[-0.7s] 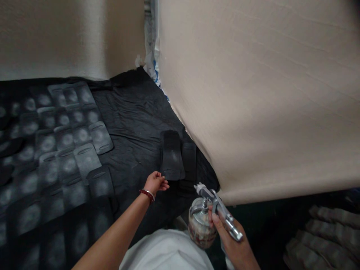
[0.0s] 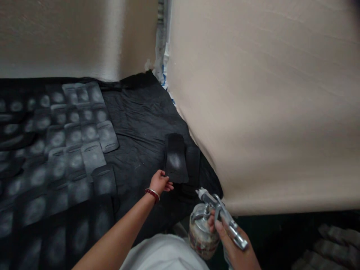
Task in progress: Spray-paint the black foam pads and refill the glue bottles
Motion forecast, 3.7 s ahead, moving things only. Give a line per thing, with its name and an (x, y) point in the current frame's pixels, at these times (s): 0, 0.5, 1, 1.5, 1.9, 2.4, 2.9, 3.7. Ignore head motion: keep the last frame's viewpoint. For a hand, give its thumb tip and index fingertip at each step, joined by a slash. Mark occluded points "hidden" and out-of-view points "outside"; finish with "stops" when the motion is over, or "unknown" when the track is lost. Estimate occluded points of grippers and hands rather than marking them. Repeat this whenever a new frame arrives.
metal spray gun with paint cup: (213, 221) (206, 216) (201, 212) (210, 215) (214, 222) (218, 216) (212, 213) (215, 211)
black foam pad: (176, 158) (117, 160) (111, 158) (115, 158) stops
black foam pad: hidden (174, 161) (174, 161) (178, 158) (178, 158) (178, 157) (126, 190) (126, 175)
left hand: (170, 176)/(167, 174) (117, 175)/(113, 174) (118, 175)/(116, 174) (175, 178)/(172, 182) (176, 178)/(172, 182) (172, 176)/(173, 172) (120, 218)/(117, 215) (175, 178)/(174, 181)

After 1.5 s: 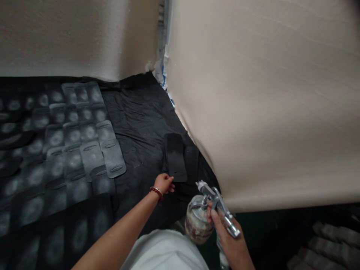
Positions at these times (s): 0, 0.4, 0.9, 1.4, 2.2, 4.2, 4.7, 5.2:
metal spray gun with paint cup: (208, 211) (212, 218) (215, 213) (210, 210) (212, 208) hidden hidden (194, 199)
black foam pad: (176, 157) (176, 157) (177, 156) (125, 189) (125, 171) stops
black foam pad: hidden hidden hidden (174, 161) (177, 156) hidden (33, 112) (33, 112)
left hand: (173, 177)/(170, 181) (174, 177)/(170, 181) (171, 175)/(171, 171) (119, 217)/(115, 214) (174, 177)/(172, 180) unknown

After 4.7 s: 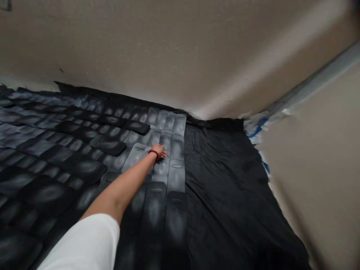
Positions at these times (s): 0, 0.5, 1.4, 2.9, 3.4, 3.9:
black foam pad: hidden outside outside (157, 133) stops

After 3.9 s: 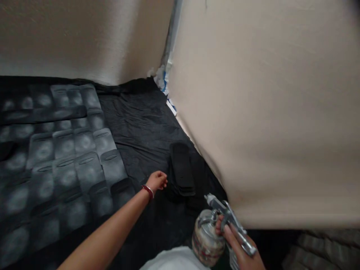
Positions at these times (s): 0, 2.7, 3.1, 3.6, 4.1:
metal spray gun with paint cup: (218, 228) hidden hidden (215, 224) (234, 239)
black foam pad: (182, 167) (30, 153) (28, 149) (25, 145) (25, 145)
black foam pad: hidden hidden hidden (174, 169) (187, 168)
left hand: (165, 174)/(164, 176) (50, 165)/(34, 163) unknown

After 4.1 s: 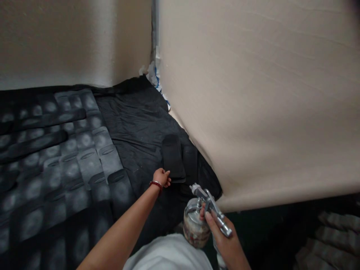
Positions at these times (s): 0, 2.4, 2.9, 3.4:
metal spray gun with paint cup: (205, 215) hidden hidden (199, 205)
black foam pad: (173, 157) (81, 144) (79, 139) (76, 133)
left hand: (169, 171)/(167, 173) (82, 143)/(74, 144) unknown

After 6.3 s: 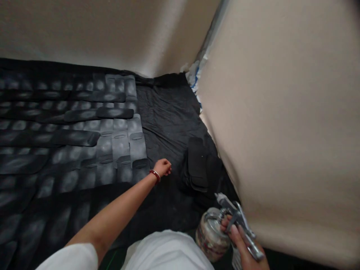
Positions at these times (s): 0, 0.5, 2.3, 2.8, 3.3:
metal spray gun with paint cup: (224, 227) (245, 243) hidden hidden (226, 223)
black foam pad: (197, 161) (202, 160) (191, 160) (147, 147) (109, 136)
left hand: (171, 164)/(170, 166) (196, 170)/(192, 170) (185, 174)/(183, 168) unknown
right hand: (233, 229)/(228, 224) (249, 242)/(238, 236) unknown

